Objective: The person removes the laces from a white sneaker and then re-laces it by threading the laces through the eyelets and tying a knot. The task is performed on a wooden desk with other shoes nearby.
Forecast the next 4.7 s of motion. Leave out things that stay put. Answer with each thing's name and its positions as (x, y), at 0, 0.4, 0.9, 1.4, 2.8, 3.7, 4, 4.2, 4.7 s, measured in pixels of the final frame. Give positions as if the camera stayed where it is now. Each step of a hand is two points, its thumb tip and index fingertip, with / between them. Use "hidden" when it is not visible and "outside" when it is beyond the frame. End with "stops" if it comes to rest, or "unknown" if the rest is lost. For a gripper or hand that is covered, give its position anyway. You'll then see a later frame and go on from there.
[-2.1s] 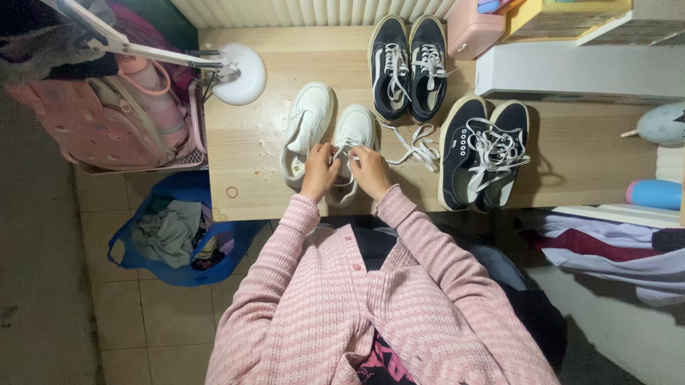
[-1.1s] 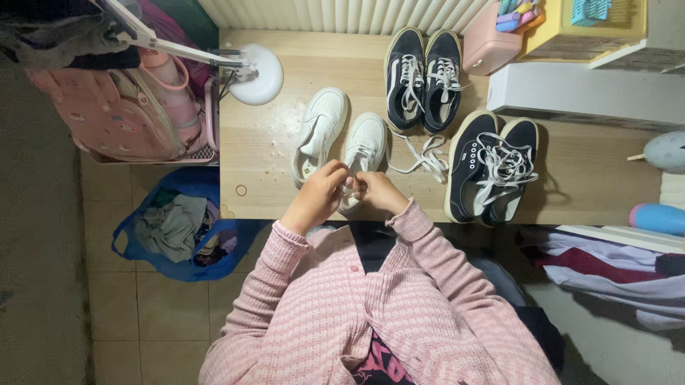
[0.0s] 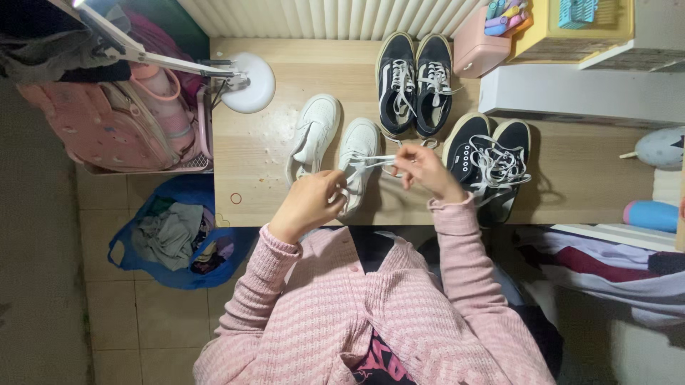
white shoelace: (375, 163) (396, 145) (397, 138) (360, 157) (359, 156) (356, 157) (351, 157) stops
left hand: (341, 197)/(337, 192) (344, 208)/(334, 204) (343, 180)/(346, 171) (354, 175)/(359, 168) (355, 174)/(355, 163) (352, 172)/(351, 171) (327, 146)/(331, 150) (314, 141)/(320, 147) (318, 150)/(321, 157)
right hand: (397, 161)/(397, 166) (443, 142)/(441, 133) (440, 138)/(445, 129) (375, 156)/(376, 145) (367, 153)/(369, 147) (358, 169)/(361, 153) (359, 169)/(366, 162) (357, 167)/(374, 159) (356, 167)/(371, 158)

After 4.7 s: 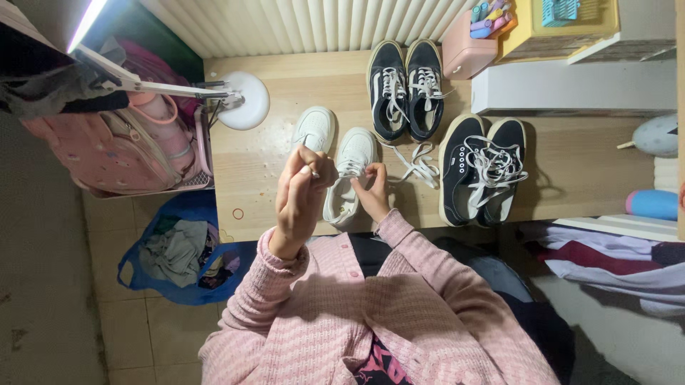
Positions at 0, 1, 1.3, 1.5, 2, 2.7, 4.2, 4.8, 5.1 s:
white shoelace: (338, 172) (363, 174) (361, 178) (367, 180) (363, 181) (348, 183) (345, 182) (355, 181) (363, 184)
left hand: (308, 171)/(312, 178) (334, 181)/(333, 173) (391, 210)/(394, 206) (402, 242)/(423, 217) (361, 204)/(360, 193) (339, 195)/(337, 192) (344, 196)/(337, 184) (343, 193)/(337, 189) (339, 192)/(336, 188)
right hand: (352, 181)/(367, 171) (383, 155)/(377, 149) (389, 150)/(385, 140) (392, 157)/(381, 146) (370, 163)/(359, 154) (347, 175)/(347, 173) (349, 185)/(339, 175) (358, 193)/(361, 191) (398, 180)/(390, 188)

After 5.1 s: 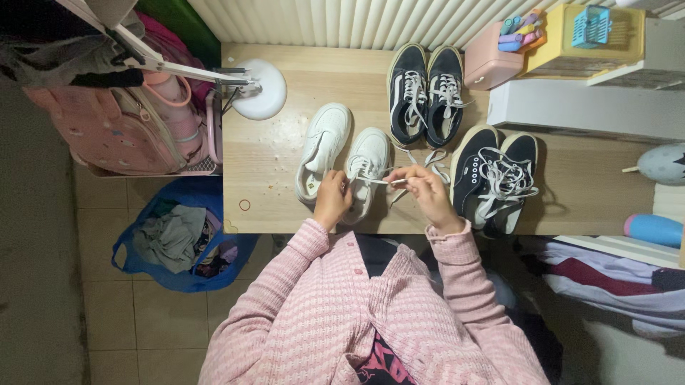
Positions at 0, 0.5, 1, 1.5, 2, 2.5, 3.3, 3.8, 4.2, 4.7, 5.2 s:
white shoelace: (377, 181) (374, 181) (369, 171) (362, 179) (371, 173) (399, 158) (375, 177) (371, 179) stops
left hand: (349, 187)/(346, 183) (354, 172)/(351, 160) (347, 172)/(347, 167) (347, 181)/(349, 163) (362, 187)/(360, 179) stops
right hand: (412, 180)/(404, 187) (390, 179)/(396, 189) (363, 187)/(372, 182) (361, 204)/(366, 206) (385, 175)/(388, 172) (451, 159)/(443, 143) (394, 176)/(380, 174) (382, 180)/(381, 177) (375, 187)/(373, 183) stops

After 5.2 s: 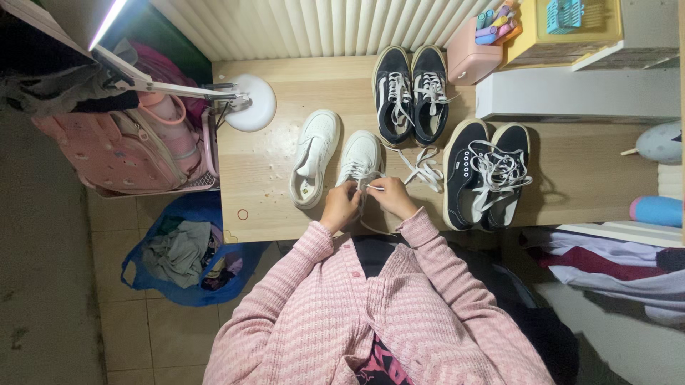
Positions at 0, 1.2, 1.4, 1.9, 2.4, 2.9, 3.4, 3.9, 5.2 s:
white shoelace: (364, 183) (363, 175) (363, 176) (352, 178) (344, 181) (348, 176) (364, 184) (355, 185) (352, 189)
left hand: (359, 191)/(356, 184) (356, 189)/(359, 184) (356, 192)/(355, 187) (332, 173)/(333, 172) (312, 167)/(314, 165) (335, 150)/(336, 147) (343, 194)/(341, 185) (344, 197)/(339, 193) (344, 199)/(344, 192)
right hand: (369, 189)/(370, 186) (367, 187)/(370, 192) (360, 190)/(368, 191) (357, 189)/(371, 169) (354, 191)/(374, 170) (351, 192)/(347, 181) (378, 158)/(370, 147) (354, 172)/(354, 170) (347, 177)/(342, 173)

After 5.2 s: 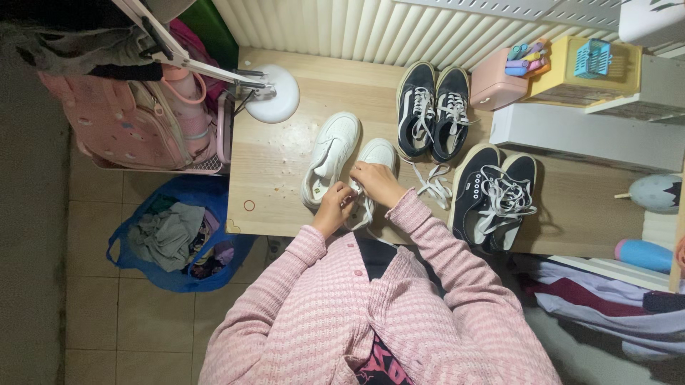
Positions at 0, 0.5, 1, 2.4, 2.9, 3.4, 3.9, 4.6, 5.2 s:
white shoelace: (362, 192) (361, 193) (360, 189) (371, 198) (361, 203) (362, 200) (364, 199) (376, 180) (377, 179)
left hand: (352, 202)/(353, 195) (353, 200)/(353, 195) (353, 197)/(350, 186) (355, 187)/(350, 183) (354, 187)/(356, 173) (355, 200)/(363, 194) (352, 202)/(348, 202) (359, 181)/(361, 185) (363, 196)/(360, 193)
right hand: (359, 180)/(354, 176) (359, 180)/(354, 176) (363, 190)/(359, 177) (382, 217)/(386, 225) (369, 254)/(366, 261) (370, 211)/(371, 208) (370, 212)/(370, 211) (402, 186)/(397, 183) (393, 190)/(384, 180)

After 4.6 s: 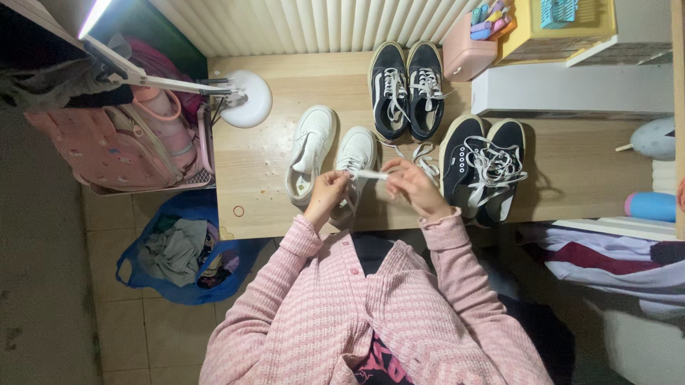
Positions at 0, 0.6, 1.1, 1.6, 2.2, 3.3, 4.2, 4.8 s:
white sneaker: (352, 174) (351, 176) (351, 176) (352, 176) (348, 176) (355, 177) (358, 176) (368, 178)
white shoelace: (363, 173) (363, 172) (355, 179) (355, 178) (354, 178) (353, 172) (379, 171) (370, 163)
left hand: (348, 176)/(351, 180) (355, 190)/(352, 188) (352, 190)/(352, 188) (350, 189)/(352, 184) (346, 192)/(344, 190) (345, 171)/(343, 168) (354, 190)/(356, 183) (376, 156)/(373, 135)
right hand: (388, 176)/(382, 173) (381, 181)/(371, 171) (362, 191)/(362, 189) (358, 187)/(359, 187) (352, 189)/(361, 182) (361, 185)/(361, 177) (383, 170)/(379, 164) (369, 168)/(367, 171)

